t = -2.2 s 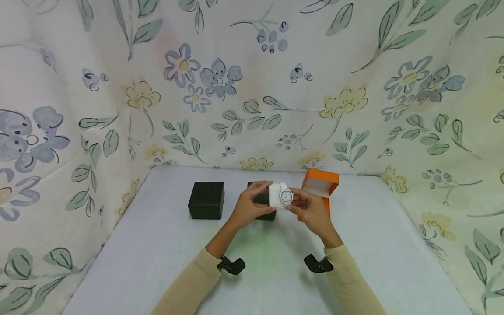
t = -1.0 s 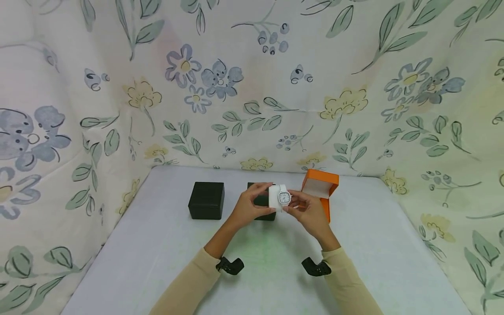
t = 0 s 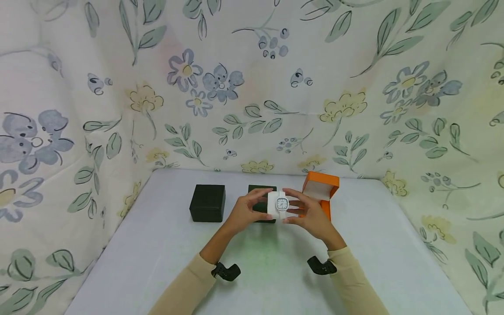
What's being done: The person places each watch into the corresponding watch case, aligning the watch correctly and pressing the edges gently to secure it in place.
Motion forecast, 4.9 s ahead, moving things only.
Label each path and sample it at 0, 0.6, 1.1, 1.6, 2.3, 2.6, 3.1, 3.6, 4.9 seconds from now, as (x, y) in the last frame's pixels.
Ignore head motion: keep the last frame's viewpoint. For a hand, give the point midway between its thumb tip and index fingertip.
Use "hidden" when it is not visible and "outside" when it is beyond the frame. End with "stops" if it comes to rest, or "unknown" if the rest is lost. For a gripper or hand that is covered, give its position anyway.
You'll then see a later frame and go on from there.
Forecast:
white watch on a white cushion: (280, 205) (281, 204) (281, 204) (281, 205) (284, 204) (285, 205) (286, 206) (292, 209) (312, 204)
left hand: (272, 203) (274, 203) (274, 202) (276, 204) (279, 205) (280, 206) (280, 206) (287, 207) (306, 203)
right hand: (282, 206) (282, 205) (282, 205) (281, 205) (284, 203) (285, 203) (285, 206) (295, 211) (317, 205)

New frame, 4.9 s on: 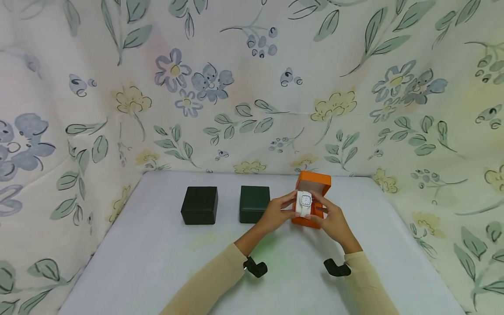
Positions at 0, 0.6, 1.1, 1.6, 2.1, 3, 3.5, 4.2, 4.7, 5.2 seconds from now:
right hand: (309, 204) (313, 204) (313, 206) (314, 207) (316, 208) (314, 208) (340, 188) (320, 174) (319, 183) (318, 193)

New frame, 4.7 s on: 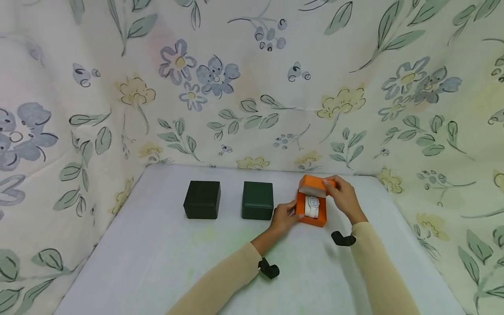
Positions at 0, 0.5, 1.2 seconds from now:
right hand: (323, 181) (323, 192) (320, 209)

